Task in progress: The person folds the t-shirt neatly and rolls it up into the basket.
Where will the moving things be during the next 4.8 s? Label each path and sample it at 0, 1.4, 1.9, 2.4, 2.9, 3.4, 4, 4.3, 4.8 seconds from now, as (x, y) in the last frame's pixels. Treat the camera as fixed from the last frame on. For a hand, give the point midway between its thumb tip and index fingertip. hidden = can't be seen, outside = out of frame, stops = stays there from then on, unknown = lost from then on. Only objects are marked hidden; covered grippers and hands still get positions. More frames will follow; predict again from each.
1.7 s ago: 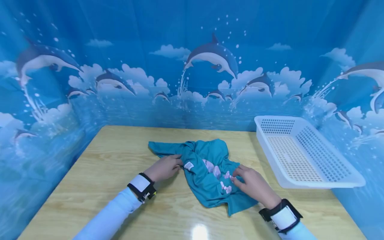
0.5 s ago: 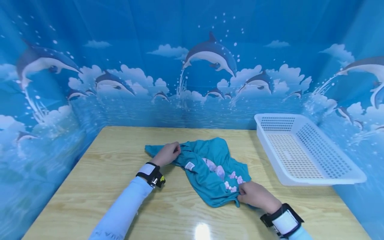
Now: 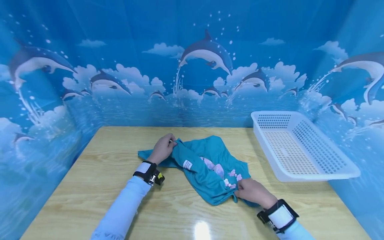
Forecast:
teal t-shirt: (208, 169) (192, 179) (193, 172) (197, 167) (199, 165) (198, 164) (196, 162) (198, 158) (200, 157)
left hand: (175, 142) (150, 166) (166, 158) (164, 151) (167, 171) (211, 202) (224, 186) (197, 170) (156, 170)
right hand: (238, 194) (241, 178) (231, 165) (240, 165) (237, 168) (237, 193) (236, 182) (247, 175) (263, 171)

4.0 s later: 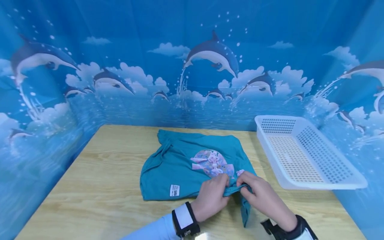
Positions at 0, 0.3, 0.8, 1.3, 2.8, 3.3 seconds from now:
teal t-shirt: (198, 165) (200, 161) (203, 160) (197, 172) (198, 183) (198, 121)
left hand: (226, 191) (199, 173) (157, 172) (161, 210) unknown
right hand: (239, 188) (251, 181) (267, 177) (262, 183) (266, 222) (270, 105)

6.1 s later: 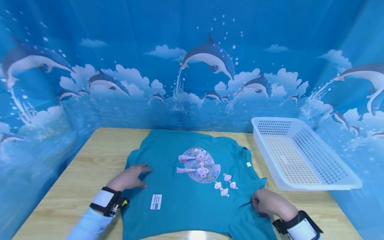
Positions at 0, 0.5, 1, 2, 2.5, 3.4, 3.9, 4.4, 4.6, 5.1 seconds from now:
teal t-shirt: (193, 183) (194, 183) (194, 186) (194, 188) (195, 191) (194, 182) stops
left hand: (148, 178) (160, 158) (160, 162) (164, 148) (155, 158) (157, 132) (167, 149) stops
right hand: (259, 210) (240, 171) (233, 169) (224, 144) unknown

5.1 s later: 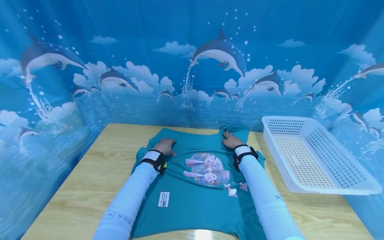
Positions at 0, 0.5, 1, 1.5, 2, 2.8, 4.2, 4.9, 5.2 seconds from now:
teal t-shirt: (200, 181) (201, 182) (201, 182) (200, 184) (201, 184) (201, 184) (203, 180) (206, 173) (204, 170)
left hand: (175, 147) (171, 146) (160, 215) (155, 216) (149, 225) (138, 235) (132, 220) (146, 173) (151, 162)
right hand: (223, 136) (232, 152) (256, 215) (254, 185) (266, 230) outside (286, 225) (263, 182) (251, 169)

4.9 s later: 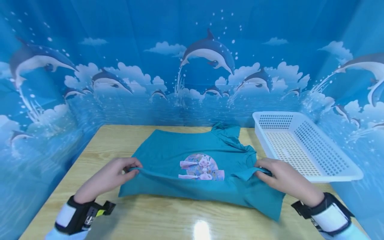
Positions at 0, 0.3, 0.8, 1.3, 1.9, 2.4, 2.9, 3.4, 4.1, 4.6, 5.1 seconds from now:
teal t-shirt: (199, 168) (198, 166) (197, 166) (197, 165) (196, 165) (197, 172) (196, 181) (195, 187) stops
left hand: (140, 171) (146, 160) (150, 160) (149, 160) (153, 179) (151, 186) (149, 195) (146, 200) (159, 144) (160, 145) (156, 142)
right hand: (253, 174) (242, 162) (230, 150) (234, 150) (238, 180) (241, 189) (243, 201) (245, 202) (222, 136) (222, 136) (226, 125)

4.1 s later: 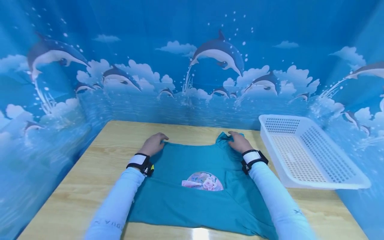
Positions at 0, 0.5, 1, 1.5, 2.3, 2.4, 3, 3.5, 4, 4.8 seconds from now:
teal t-shirt: (199, 187) (199, 186) (200, 184) (200, 185) (197, 197) (197, 197) (197, 197) (197, 197) (197, 196) (196, 179)
left hand: (165, 142) (166, 143) (162, 140) (159, 142) (150, 184) (150, 188) (153, 190) (150, 186) (166, 193) (171, 184)
right hand: (228, 137) (227, 137) (232, 126) (237, 130) (235, 194) (233, 202) (230, 219) (240, 211) (236, 207) (234, 178)

